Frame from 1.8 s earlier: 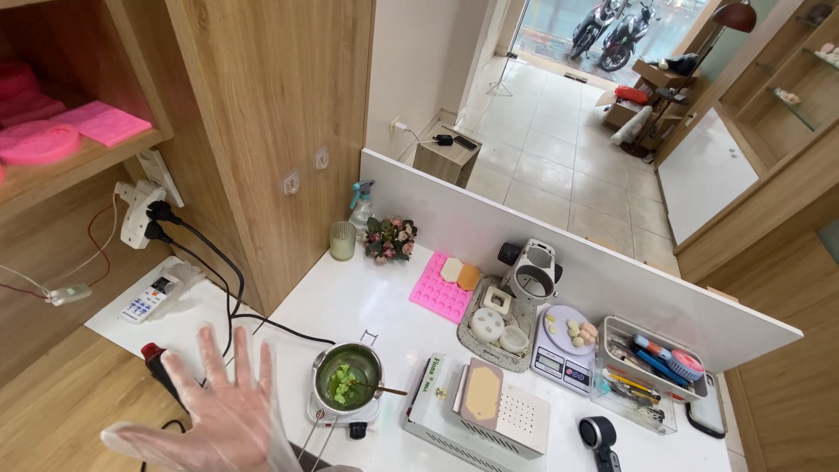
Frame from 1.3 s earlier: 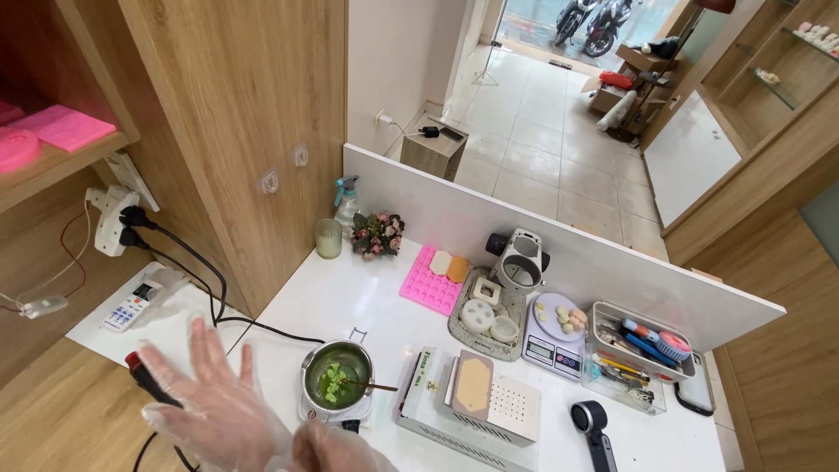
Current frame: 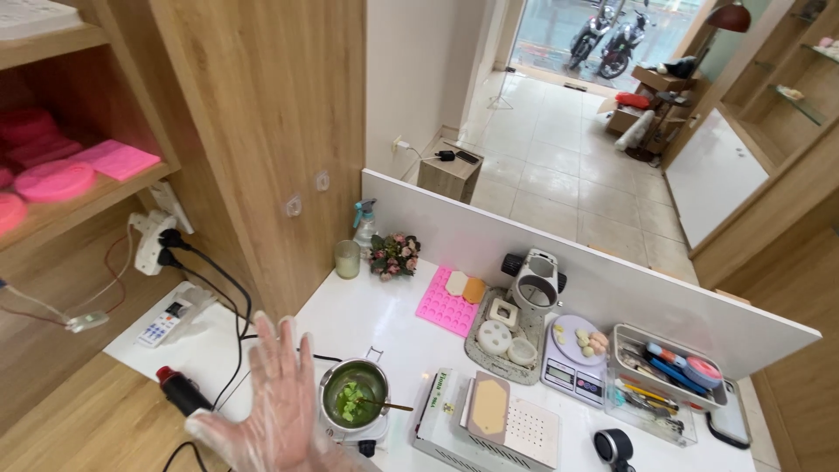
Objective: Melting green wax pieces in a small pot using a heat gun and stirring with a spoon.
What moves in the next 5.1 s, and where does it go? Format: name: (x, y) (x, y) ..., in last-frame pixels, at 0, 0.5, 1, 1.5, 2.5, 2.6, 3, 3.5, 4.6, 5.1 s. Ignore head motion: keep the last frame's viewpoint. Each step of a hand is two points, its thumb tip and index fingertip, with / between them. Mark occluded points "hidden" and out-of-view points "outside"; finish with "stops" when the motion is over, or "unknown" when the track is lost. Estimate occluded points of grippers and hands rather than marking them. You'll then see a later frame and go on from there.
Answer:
metal spoon: (384, 405) (384, 405) (384, 405) (384, 405) (384, 405) (384, 405) (384, 405) (388, 383) (365, 374) (362, 368)
left hand: (185, 424)/(252, 338) (195, 388)/(251, 315) (145, 413)/(194, 327) (172, 372)/(242, 270) (163, 375)/(228, 275) (168, 373)/(230, 274) (213, 342)/(247, 283) (333, 429)/(342, 432) (326, 429)/(345, 443) (328, 430)/(345, 443)

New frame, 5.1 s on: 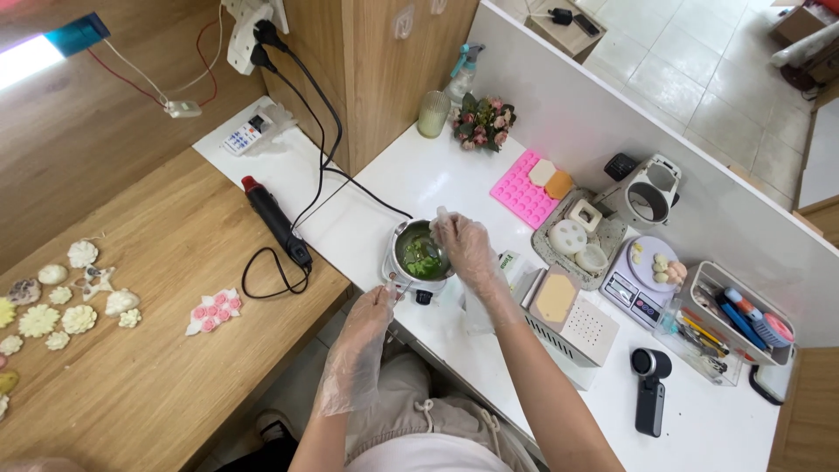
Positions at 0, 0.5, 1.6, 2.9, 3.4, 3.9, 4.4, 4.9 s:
metal spoon: (435, 239) (434, 240) (437, 245) (426, 248) (426, 249) (444, 246) (452, 253) (454, 247)
right hand: (440, 211)/(436, 235) (437, 216)/(437, 240) (440, 230)/(438, 253) (429, 234)/(431, 254) (426, 237)/(429, 255) (445, 234)/(442, 251) (447, 238)/(445, 252) (451, 231)/(449, 242)

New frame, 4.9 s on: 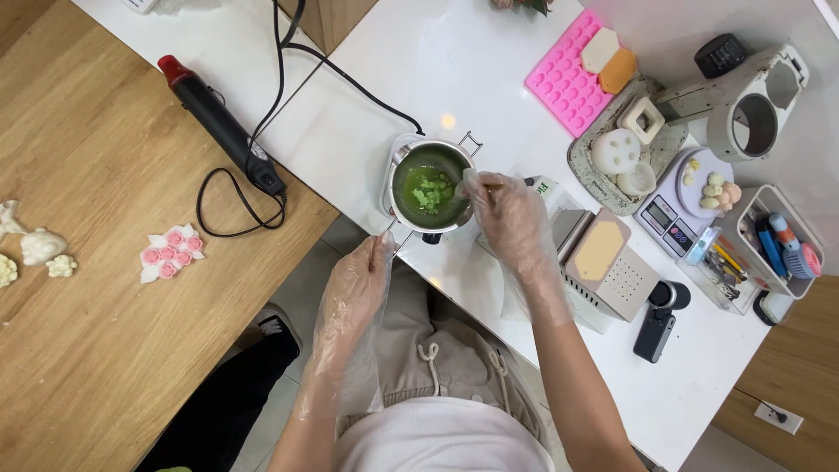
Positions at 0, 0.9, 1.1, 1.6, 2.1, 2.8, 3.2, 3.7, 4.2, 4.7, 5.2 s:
metal spoon: (468, 189) (456, 185) (460, 191) (459, 194) (472, 216) (465, 236) (473, 253) stops
black heat gun with red nozzle: (222, 125) (222, 125) (222, 125) (222, 125) (222, 125) (222, 125) (222, 125) (218, 126) (203, 220) (374, 327) (723, 272)
left hand: (385, 239)/(385, 247) (388, 238)/(385, 250) (387, 239)/(384, 249) (381, 238)/(380, 247) (380, 244)/(376, 252) (319, 259)/(317, 260) (269, 217)/(255, 228) (266, 159)/(197, 134) (205, 230)/(203, 230) (302, 373)/(306, 287) (121, 284)/(75, 250)
right hand: (472, 179)/(465, 190) (457, 168)/(452, 182) (454, 174)/(451, 192) (457, 163)/(451, 182) (469, 183)/(460, 199) (478, 216)/(476, 216) (511, 267)/(529, 244) (552, 309)/(559, 289) (455, 317)/(465, 289) (368, 296)/(367, 295) (600, 217)/(811, 231)

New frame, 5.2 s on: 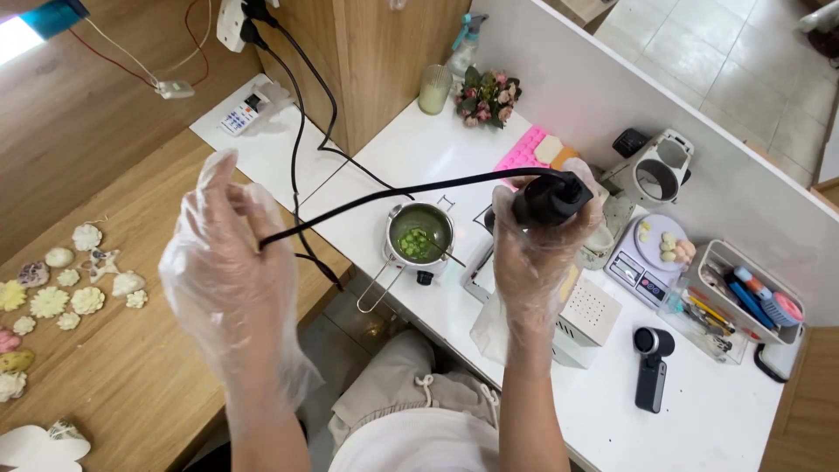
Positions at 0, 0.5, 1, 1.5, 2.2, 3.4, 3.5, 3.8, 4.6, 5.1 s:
black heat gun with red nozzle: (544, 203) (492, 185) (464, 178) (458, 176) (452, 176) (440, 182) stops
left hand: (240, 201)/(234, 172) (310, 201)/(327, 189) (274, 210)/(283, 213) (285, 216)/(299, 223) (294, 219)/(301, 214) (281, 221)/(291, 211) (282, 220)/(294, 209) (311, 224)/(317, 200) (367, 262)/(367, 265) (375, 267)/(365, 261)
right hand: (495, 199)/(582, 177) (466, 183)/(509, 167) (443, 184)/(481, 138) (437, 185)/(465, 139) (428, 186)/(453, 144) (415, 198)/(435, 158) (415, 197)/(436, 158) (420, 194)/(444, 155) (414, 197)/(433, 161) (419, 192)/(439, 156)

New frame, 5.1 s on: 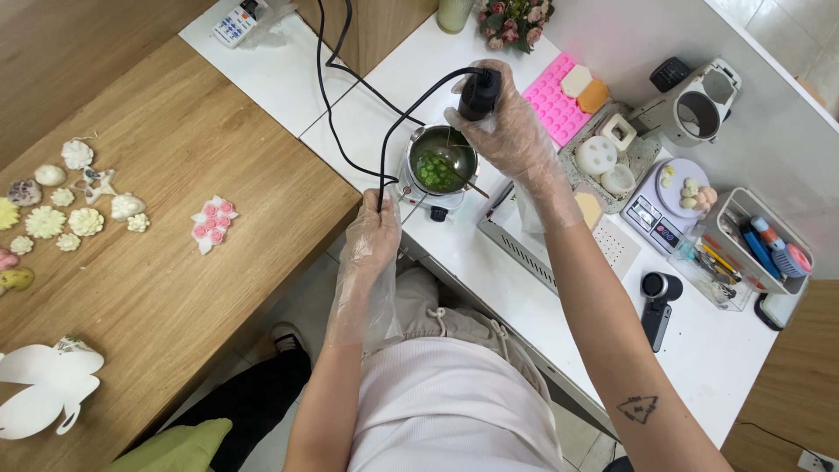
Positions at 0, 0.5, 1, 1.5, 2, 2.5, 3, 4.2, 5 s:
black heat gun with red nozzle: (477, 98) (475, 101) (475, 103) (472, 104) (475, 122) (480, 128) (401, 90) (362, 99) (361, 120)
left hand: (387, 201)/(376, 194) (379, 200)/(376, 195) (375, 197)/(374, 195) (367, 196)/(365, 188) (357, 182)/(358, 182) (338, 179)/(335, 188) (304, 191)/(313, 194) (284, 200)/(296, 205) (255, 217)/(260, 220)
right hand: (446, 116)/(473, 72) (446, 122)/(469, 76) (449, 125)/(468, 81) (443, 125)/(467, 83) (449, 123)/(490, 91) (449, 129)/(490, 97) (374, 108)/(392, 54) (353, 128)/(348, 77) (351, 146)/(341, 102)

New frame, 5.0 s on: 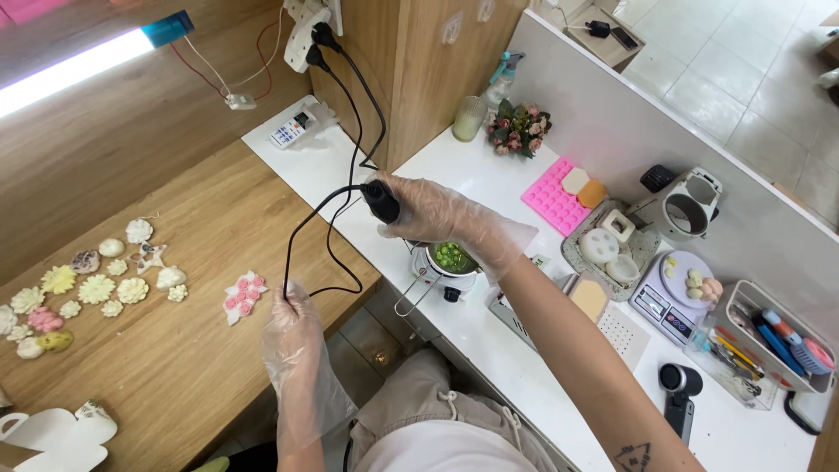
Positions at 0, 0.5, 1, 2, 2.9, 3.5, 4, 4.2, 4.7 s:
black heat gun with red nozzle: (389, 210) (375, 306) (377, 303) (364, 284) (379, 286) (480, 347) (488, 346) (511, 325) (579, 268)
left hand: (292, 288)/(294, 292) (265, 288)/(283, 290) (271, 289)/(289, 289) (274, 290)/(292, 293) (272, 289)/(291, 292) (299, 280)/(318, 284) (318, 274)/(337, 279) (331, 269)/(347, 277) (417, 264)/(409, 265)
right hand: (380, 230)/(374, 195) (375, 319)/(344, 315) (369, 313)/(339, 308) (354, 294)/(330, 276) (367, 300)/(345, 282) (455, 381)/(461, 346) (468, 371)/(477, 336) (485, 350)/(505, 321) (583, 263)/(619, 261)

